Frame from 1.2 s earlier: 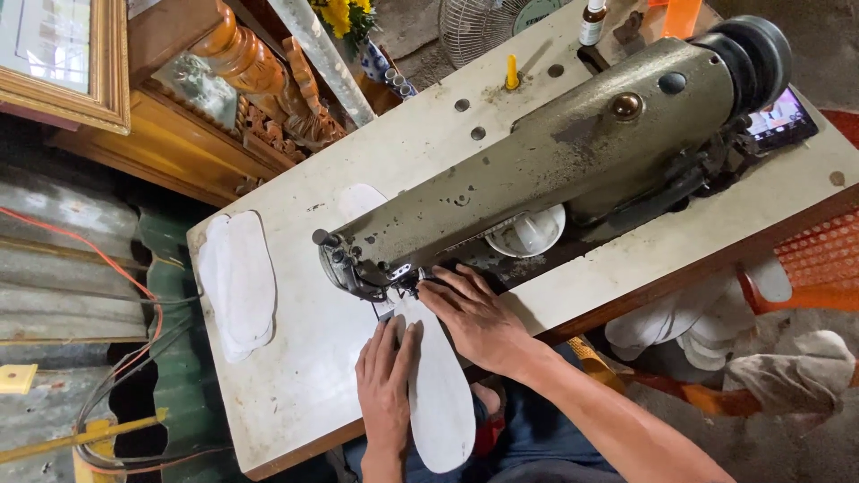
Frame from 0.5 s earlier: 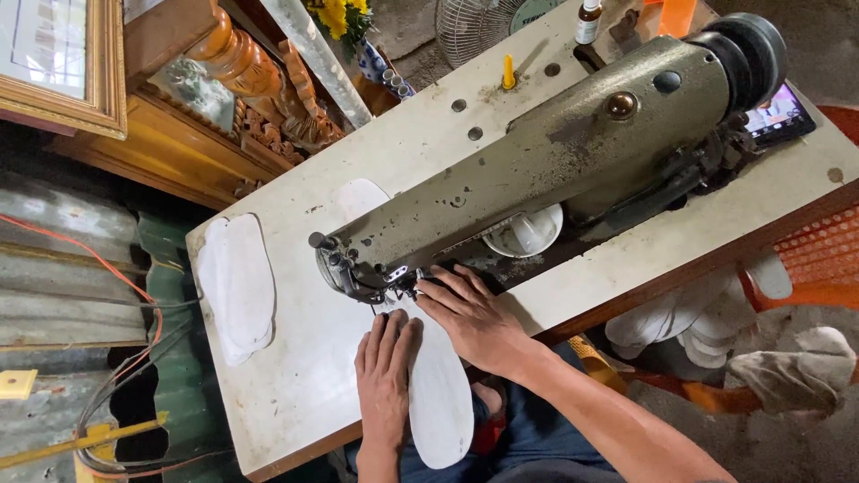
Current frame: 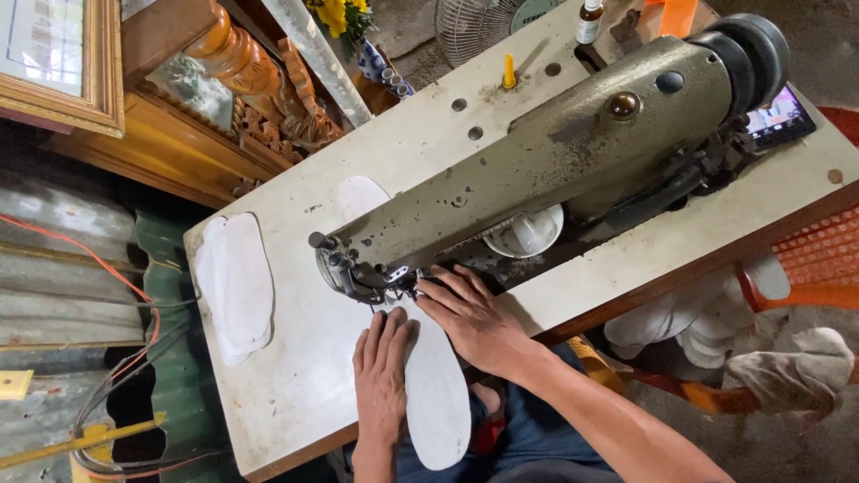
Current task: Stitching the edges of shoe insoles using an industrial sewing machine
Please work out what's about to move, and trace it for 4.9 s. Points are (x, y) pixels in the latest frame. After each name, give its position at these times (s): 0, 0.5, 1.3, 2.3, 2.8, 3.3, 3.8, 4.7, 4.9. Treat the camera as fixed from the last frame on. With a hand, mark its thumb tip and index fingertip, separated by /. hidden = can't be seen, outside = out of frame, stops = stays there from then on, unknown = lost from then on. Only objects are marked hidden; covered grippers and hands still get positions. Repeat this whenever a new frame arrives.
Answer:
white fabric insole: (434, 380) (432, 373) (431, 367) (430, 359) (428, 353) (427, 348) (421, 347) (421, 335) (420, 338)
white fabric insole: (362, 200) (362, 200) (362, 200) (362, 200) (346, 202) (330, 224) (214, 273) (209, 287) (209, 287)
left hand: (415, 356)/(413, 322) (403, 349)/(408, 314) (398, 350)/(402, 308) (355, 313)/(364, 307) (338, 285)/(331, 255) (333, 303)/(321, 274) (205, 306)/(194, 296) (285, 311)/(251, 299) (372, 361)/(344, 329)

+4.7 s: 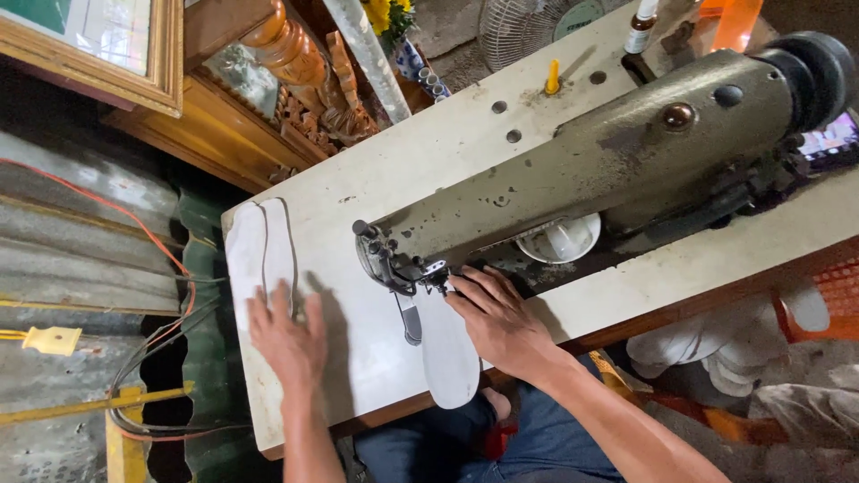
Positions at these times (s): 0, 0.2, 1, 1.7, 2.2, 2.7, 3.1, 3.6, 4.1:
white fabric insole: (448, 333) (447, 335) (435, 331) (438, 328) (436, 325) (434, 322) (432, 320) (430, 316) (428, 313)
left hand: (316, 298)/(285, 283) (398, 353)/(374, 319) (456, 395)/(428, 351) (454, 391)/(426, 343) (453, 385)/(425, 341) (449, 380)/(423, 341) (445, 376)/(422, 341) (442, 373)/(421, 341) (438, 373)/(419, 340)

